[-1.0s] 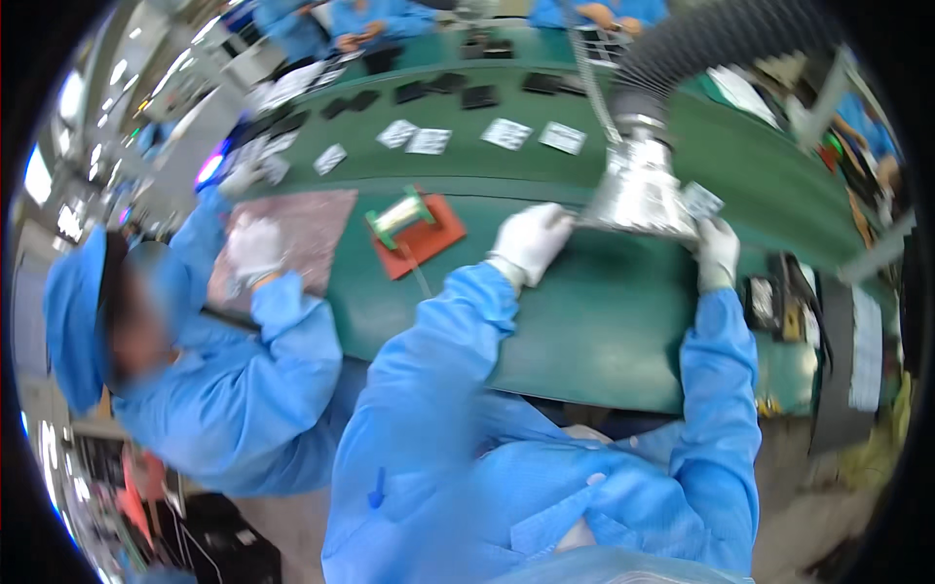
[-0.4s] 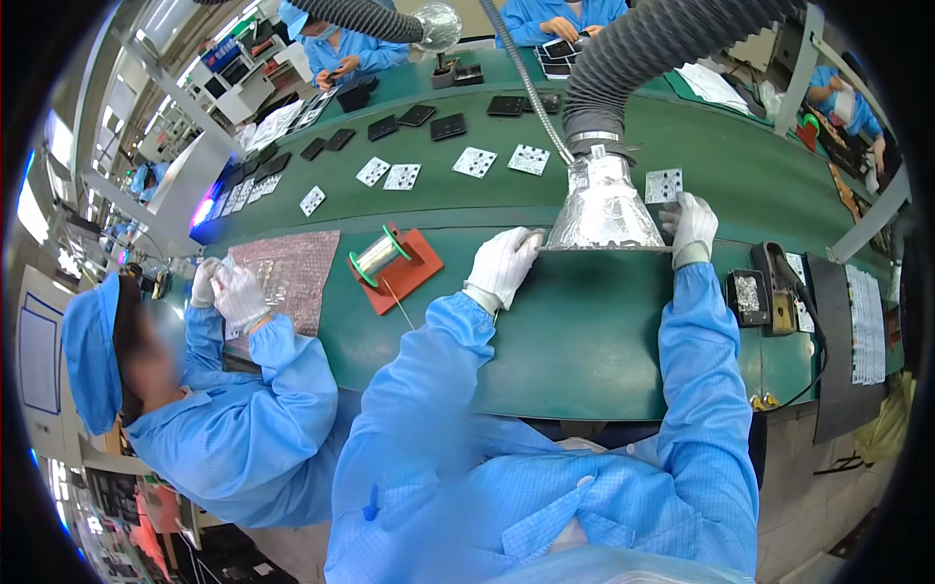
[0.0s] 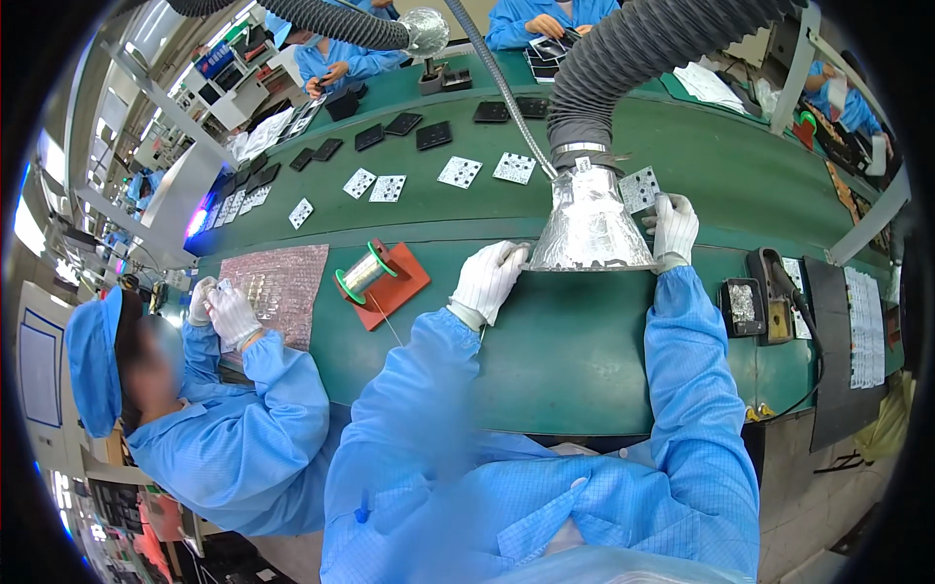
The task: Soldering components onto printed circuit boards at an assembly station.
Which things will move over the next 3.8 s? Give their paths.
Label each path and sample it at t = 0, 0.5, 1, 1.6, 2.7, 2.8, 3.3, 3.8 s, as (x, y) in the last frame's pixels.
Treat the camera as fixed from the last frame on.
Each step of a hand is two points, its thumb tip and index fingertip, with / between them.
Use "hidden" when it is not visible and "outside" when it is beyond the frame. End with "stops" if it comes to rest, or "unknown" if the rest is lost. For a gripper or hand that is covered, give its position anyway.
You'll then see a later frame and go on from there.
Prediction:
right hand: (662, 195)/(657, 198) (653, 192)/(652, 196) (654, 186)/(659, 180) (654, 182)/(646, 190) (678, 186)/(677, 172) stops

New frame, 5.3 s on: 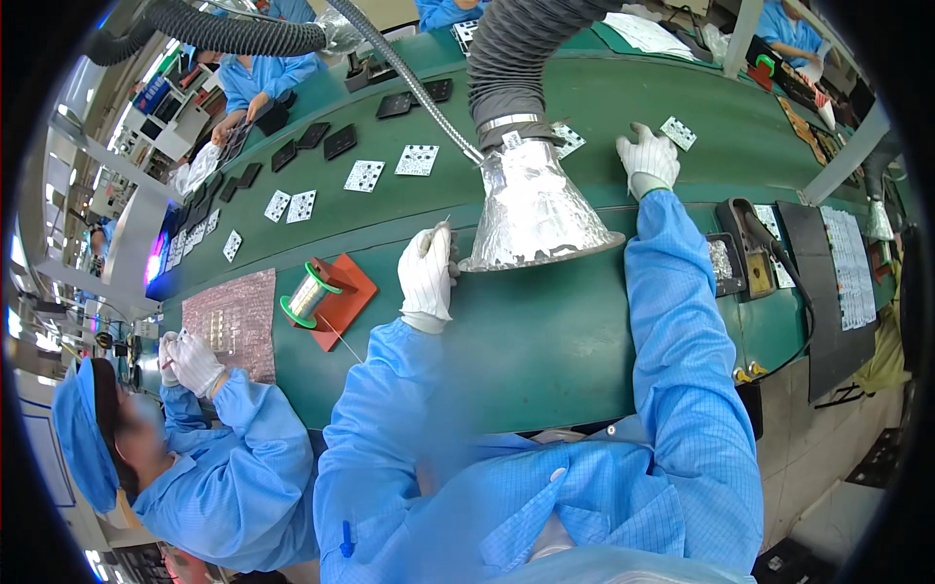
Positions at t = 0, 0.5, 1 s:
white square circuit board with brown back: (678, 133) (670, 116) (620, 230)
left hand: (445, 233)/(453, 236) (454, 239)/(458, 227) (468, 237)/(464, 237)
right hand: (624, 132)/(638, 123) (638, 126)/(672, 121) (650, 190)/(657, 189)

